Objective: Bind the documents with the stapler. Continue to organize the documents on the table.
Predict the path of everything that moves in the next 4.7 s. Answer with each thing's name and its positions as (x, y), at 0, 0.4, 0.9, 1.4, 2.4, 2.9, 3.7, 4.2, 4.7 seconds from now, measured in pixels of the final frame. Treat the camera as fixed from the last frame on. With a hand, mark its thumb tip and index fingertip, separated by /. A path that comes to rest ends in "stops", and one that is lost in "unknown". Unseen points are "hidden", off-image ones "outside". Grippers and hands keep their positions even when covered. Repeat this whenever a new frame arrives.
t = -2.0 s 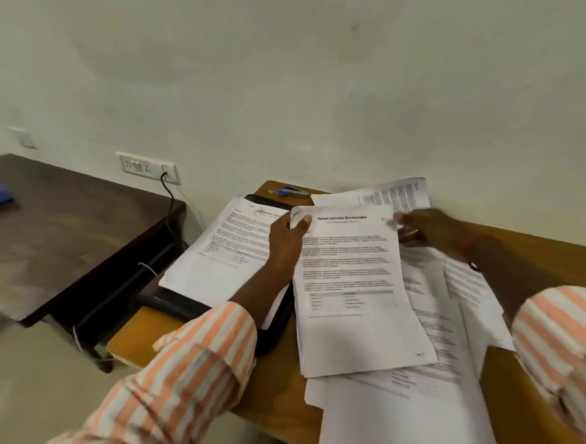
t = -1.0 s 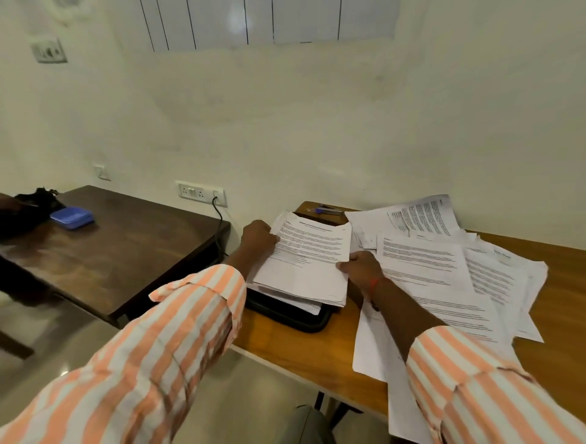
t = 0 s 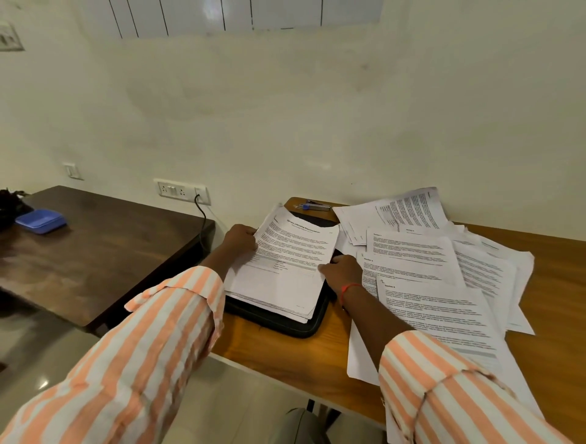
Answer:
stapled internship document: (286, 264) (290, 231) (291, 215) (278, 246) (270, 261) stops
stack of printed documents: (279, 273) (287, 235) (291, 218) (276, 249) (267, 265) stops
printed sheet with table: (444, 334) (444, 334) (444, 334) (444, 334) (450, 356) (431, 283) (428, 295) (425, 283) (432, 288)
left hand: (253, 247)/(257, 240) (250, 223)/(257, 211) (250, 199)/(255, 208) (242, 231)/(238, 239) (382, 265)/(364, 249) (402, 242)/(389, 233) (387, 260)/(382, 254) (373, 256)/(356, 229) (381, 252)/(370, 238)
right hand: (320, 266)/(321, 268) (315, 238)/(325, 232) (309, 229)/(318, 216) (302, 259)/(304, 254) (448, 307)/(481, 279) (460, 259)/(468, 248) (447, 267)/(455, 267) (467, 279)/(512, 280) (457, 272)/(470, 257)

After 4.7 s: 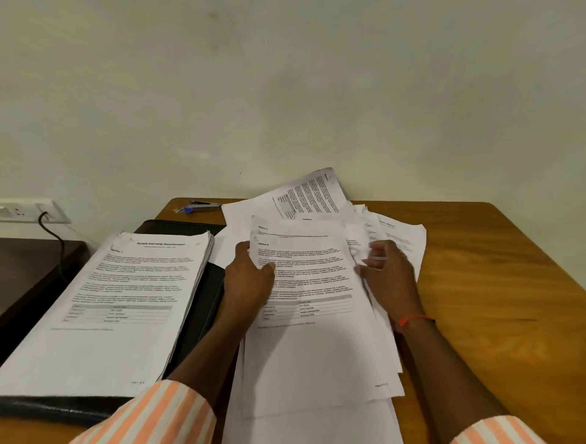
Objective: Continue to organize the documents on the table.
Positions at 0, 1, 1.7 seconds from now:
torn health report title page: (401, 243) (407, 221) (435, 179)
left hand: (271, 260)/(258, 244) (277, 269)/(268, 254) (279, 268)/(268, 254)
right hand: (357, 267)/(368, 247) (439, 243)/(445, 243) (476, 220)/(474, 219)

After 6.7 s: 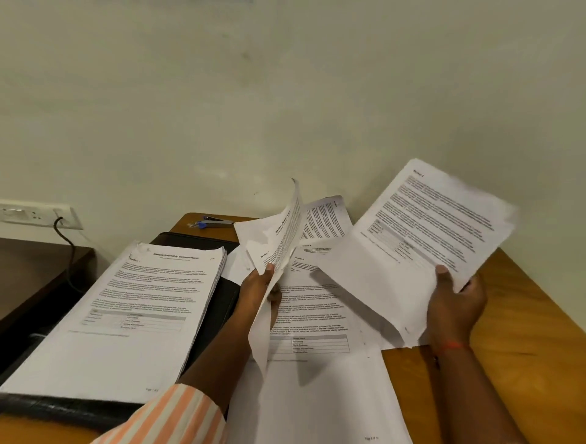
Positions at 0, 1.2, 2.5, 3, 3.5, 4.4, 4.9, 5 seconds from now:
printed sheet with table: (316, 348) (316, 348) (314, 359) (314, 359) (315, 362) (322, 362) stops
torn health report title page: (275, 265) (341, 301) hidden (233, 235) (259, 227) (303, 247) stops
printed sheet with table: (375, 320) (375, 320) (375, 320) (375, 320) (375, 320) (371, 273) (448, 243) (469, 236)
left hand: (271, 269)/(275, 272) (293, 263)/(294, 257) unknown
right hand: (438, 269)/(451, 258) (379, 274)/(373, 274) (324, 314)/(354, 301) (333, 301)/(360, 295) (356, 295)/(363, 295) (366, 284)/(366, 275) (486, 277)/(489, 275) (496, 279)/(499, 276)

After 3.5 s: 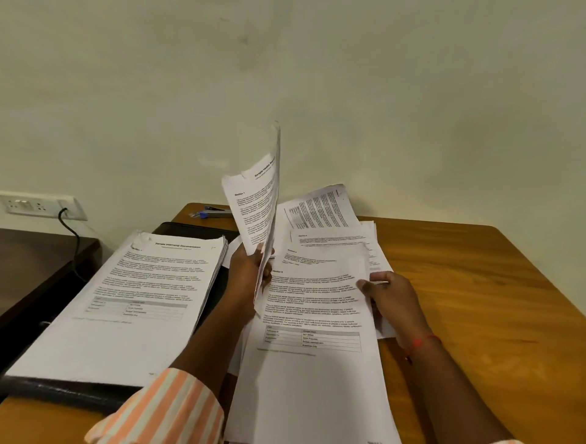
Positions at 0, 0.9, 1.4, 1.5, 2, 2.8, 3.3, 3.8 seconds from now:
torn health report title page: (258, 215) (304, 236) (302, 235) (307, 236) (326, 245) (282, 232) (318, 249) (326, 216)
printed sheet with table: (366, 256) (373, 261) (450, 231) (472, 223) (384, 266) (365, 256) (365, 271) hidden
left hand: (265, 239)/(277, 247) (282, 256)/(285, 244) (283, 255)/(285, 243) (283, 256)/(285, 244) (287, 254)/(290, 242) (263, 258)/(267, 251) (283, 255)/(293, 246) (277, 233)/(274, 224)
right hand: (357, 284)/(364, 283) (367, 272)/(368, 263) (489, 265)/(493, 263) (500, 266)/(503, 264) (393, 261)/(392, 253) (406, 261)/(405, 255) (383, 264)/(379, 258) (364, 267)/(369, 251)

